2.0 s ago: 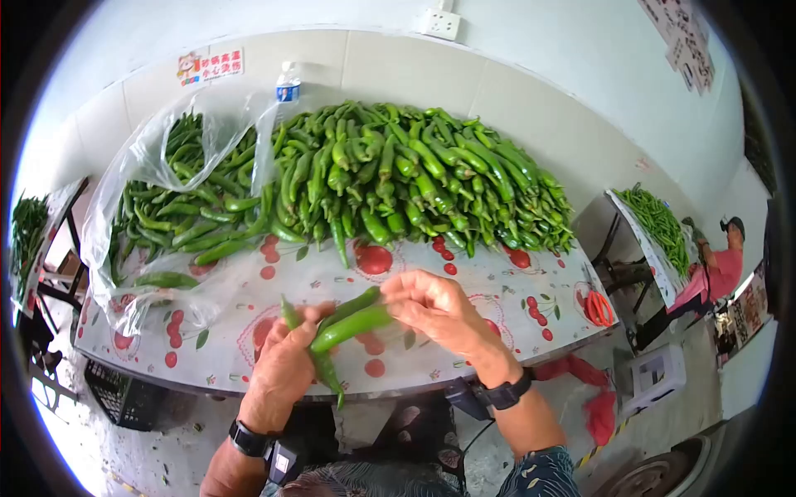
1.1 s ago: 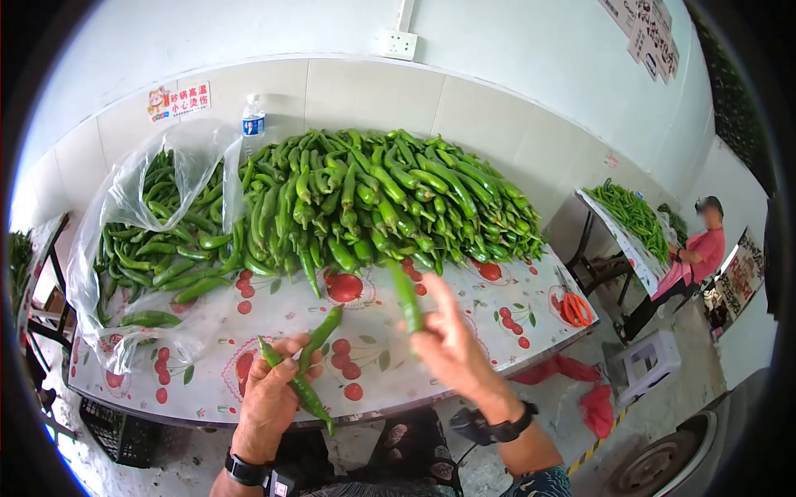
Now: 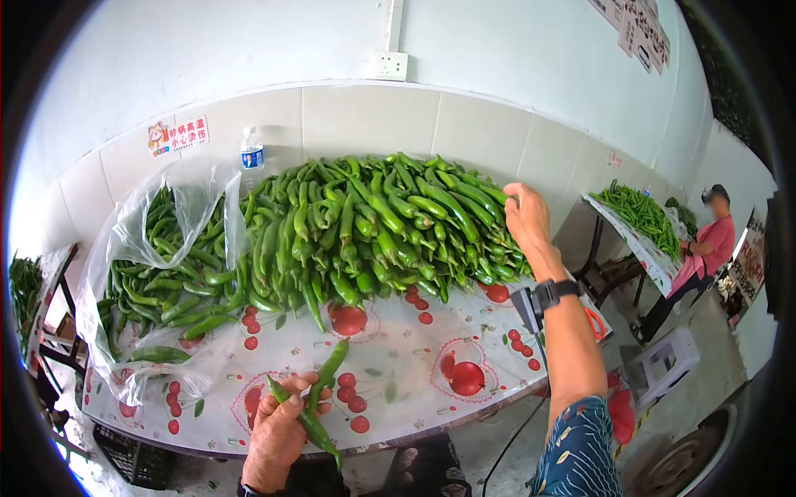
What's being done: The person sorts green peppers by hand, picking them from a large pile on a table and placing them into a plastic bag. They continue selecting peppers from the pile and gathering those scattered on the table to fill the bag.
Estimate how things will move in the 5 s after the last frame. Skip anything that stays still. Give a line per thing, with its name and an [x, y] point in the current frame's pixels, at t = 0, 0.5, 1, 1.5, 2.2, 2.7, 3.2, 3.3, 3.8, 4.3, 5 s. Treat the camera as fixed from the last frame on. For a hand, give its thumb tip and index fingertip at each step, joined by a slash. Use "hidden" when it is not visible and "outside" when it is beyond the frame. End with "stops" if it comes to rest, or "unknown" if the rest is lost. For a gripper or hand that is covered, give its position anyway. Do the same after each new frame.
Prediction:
long green pepper: [328, 370] [317, 396] [330, 369] [477, 187] [466, 197] hidden hidden hidden hidden hidden hidden
slender green pepper: [307, 420] [303, 425] [293, 419] [298, 422] [297, 419] [292, 414] [324, 399] [333, 398] [338, 368] [463, 231] [459, 195]
left hand: [295, 395]/[302, 384] [291, 398]/[296, 393] [274, 388]/[287, 375] [284, 399]/[297, 384] [287, 398]/[295, 381] [258, 382]/[276, 370] [282, 401]/[288, 384] [297, 403]/[296, 386] [332, 420]/[324, 409] [337, 423]/[338, 417] [340, 424]/[342, 416]
right hand: [509, 200]/[506, 190] [352, 377]/[330, 369] [369, 350]/[366, 347] [508, 221]/[509, 209] [475, 202]/[486, 204] [337, 461]/[307, 419] [367, 386]/[353, 386] [380, 373]/[367, 383] [331, 421]/[327, 402] [467, 283]/[457, 263] [471, 196]/[478, 200]

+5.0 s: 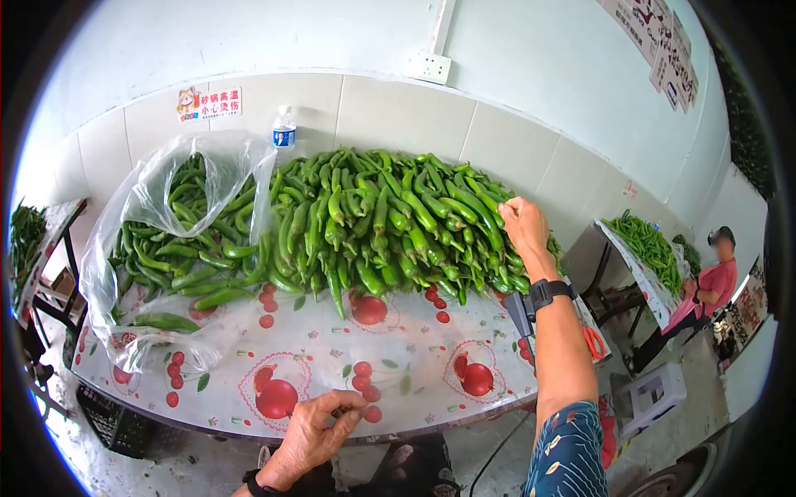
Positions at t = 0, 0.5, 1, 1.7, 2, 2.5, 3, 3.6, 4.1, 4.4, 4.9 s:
straight green pepper: hidden hidden hidden hidden hidden hidden hidden hidden [229, 251] [191, 215] [252, 211]
left hand: [357, 412]/[360, 404] [358, 413]/[362, 403] [246, 354]/[248, 325] [235, 273]/[238, 250] [224, 276]/[230, 261] [266, 335]/[282, 319] [252, 267]/[245, 243] [244, 270]/[233, 251] [226, 265]/[226, 250] [193, 247]/[193, 240] [251, 224]/[259, 208]
right hand: [502, 206]/[507, 211] [460, 308]/[450, 294] [425, 394]/[420, 387] [431, 388]/[428, 384] [432, 387]/[430, 383] [431, 388]/[432, 383] [433, 387]/[433, 384] [435, 386]/[434, 382] stops

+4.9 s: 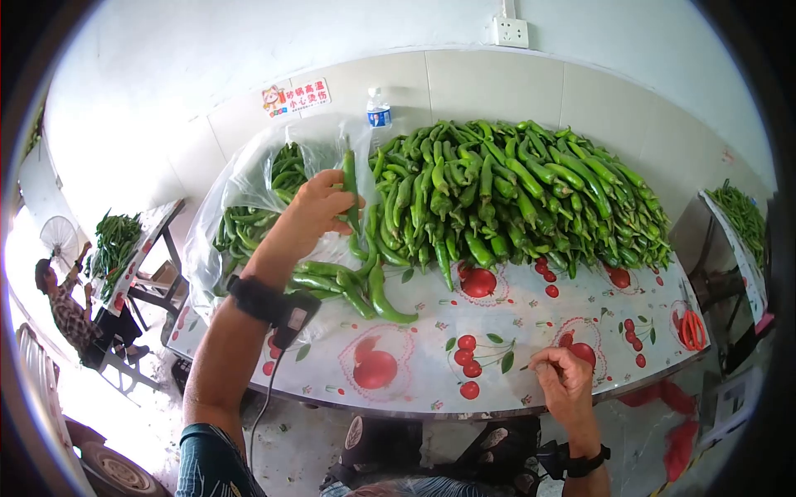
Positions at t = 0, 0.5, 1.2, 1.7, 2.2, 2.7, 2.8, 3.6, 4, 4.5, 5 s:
thick curved green pepper: [382, 299] [382, 299] [382, 299] [382, 299] [382, 299] [386, 284] [394, 291] [394, 307] [509, 171] [556, 165] hidden
straight green pepper: [351, 186] [471, 315] [608, 199] [574, 169] hidden hidden hidden hidden hidden hidden hidden
left hand: [351, 199]/[358, 184] [450, 312]/[457, 296] [433, 377]/[438, 363] [436, 375]/[440, 364] [430, 368]/[434, 357] [403, 362]/[399, 332] [391, 356]/[379, 320] [410, 362]/[397, 326] [424, 374]/[428, 351] [427, 375]/[430, 357] [424, 374]/[427, 357]
right hand: [540, 361]/[537, 362] [536, 373]/[547, 337] [641, 219]/[644, 200] [584, 175]/[587, 167] [428, 260]/[422, 248] [403, 299]/[411, 287] [413, 303]/[422, 295] [394, 355]/[409, 334] [524, 217]/[522, 206] [564, 173]/[571, 165] [400, 263]/[398, 250]

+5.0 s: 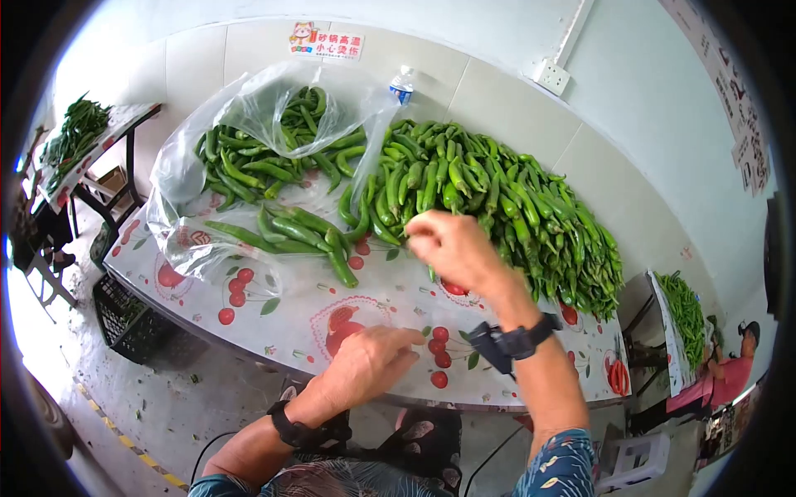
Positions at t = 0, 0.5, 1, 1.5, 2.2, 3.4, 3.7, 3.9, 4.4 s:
plump green pepper: hidden hidden hidden hidden hidden [579, 217] [569, 202] [560, 207] hidden
curved green pepper: [340, 263] [340, 263] [369, 272] [458, 330] [458, 323] [470, 320] stops
tapered green pepper: [307, 221] [307, 221] [321, 217] [415, 285] [428, 279] stops
large green pepper: [300, 234] [300, 234] [311, 234] [403, 301] [409, 307] stops
right hand: [413, 241]/[412, 228] [318, 247]/[315, 198] [328, 254]/[322, 205] [434, 320]/[423, 268] [467, 338]/[465, 313] [601, 238]/[606, 230] [575, 209]/[587, 206] [572, 211]/[578, 208] [481, 302]/[475, 292]

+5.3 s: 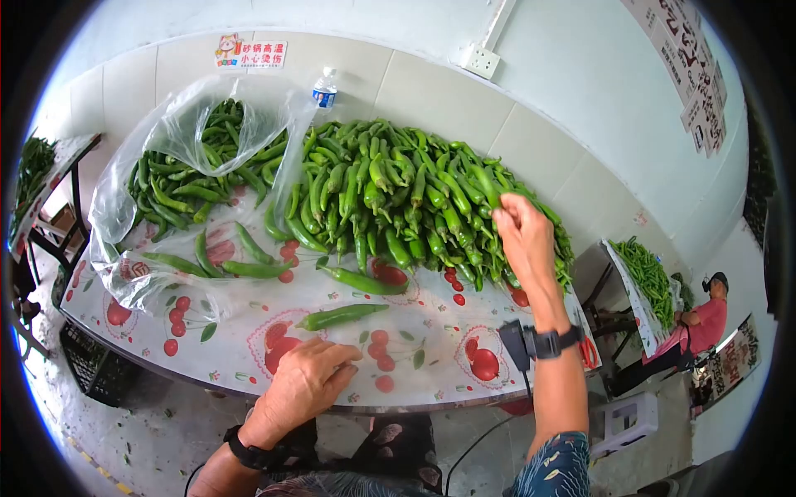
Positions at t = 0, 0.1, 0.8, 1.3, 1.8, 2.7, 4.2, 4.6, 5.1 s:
curved green pepper: [485, 184] [478, 167] hidden hidden hidden hidden hidden hidden hidden
tapered green pepper: [363, 282] [363, 282] [363, 282] [374, 285] [356, 346] [436, 179] hidden hidden hidden
large green pepper: [342, 316] [342, 316] [342, 316] [342, 316] [342, 316] [342, 316] [356, 307] [384, 342] [387, 340]
left hand: [348, 369]/[355, 357] [348, 368]/[354, 357] [348, 366]/[352, 356] [334, 352]/[331, 321] [346, 362]/[344, 337] [430, 191]/[432, 173] [371, 352]/[372, 343] [394, 366]/[404, 348] [400, 362]/[413, 356]
right hand: [496, 214]/[498, 202] [488, 194]/[492, 185] [370, 264]/[370, 256] [388, 297]/[379, 277] [387, 343]/[374, 325] [484, 371]/[488, 362] [485, 370]/[490, 362] [431, 419]/[444, 369] [429, 376]/[435, 349]

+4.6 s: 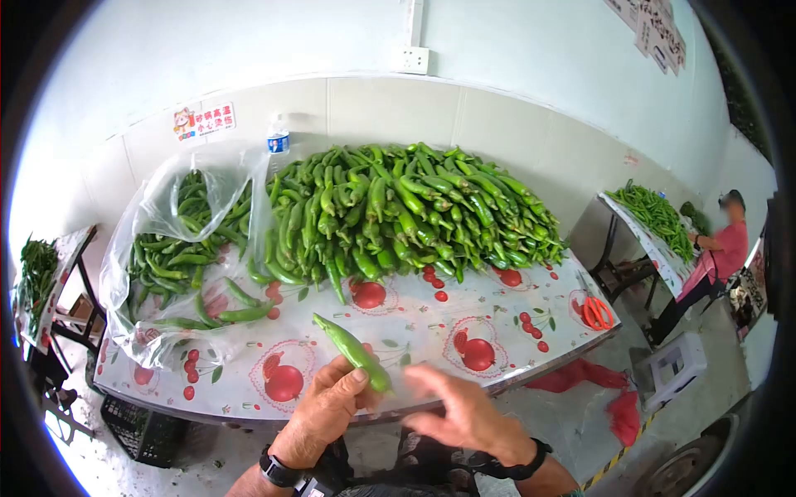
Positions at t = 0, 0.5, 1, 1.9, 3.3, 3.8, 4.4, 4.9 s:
large green pepper: [353, 353] [346, 350] [504, 173] hidden hidden hidden hidden hidden
green pepper with thin stem: [245, 314] [245, 314] [245, 314] [245, 314] [328, 339] [324, 368] [244, 341] [359, 173]
small green pepper: [241, 294] [241, 294] [241, 294] [241, 294] [313, 318] [302, 321] stops
left hand: [358, 372]/[374, 355] [357, 367]/[377, 360] [319, 389]/[319, 377] [324, 392]/[325, 379] [317, 386]/[314, 376] [322, 390]/[315, 363] [273, 363]/[286, 363] [312, 386]/[313, 378]
right hand: [408, 418]/[407, 368] [388, 377]/[378, 350] [526, 191]/[534, 175] [497, 224]/[495, 208] [350, 339]/[337, 327] [338, 355]/[318, 333] [291, 373]/[259, 351] [374, 186]/[370, 168]

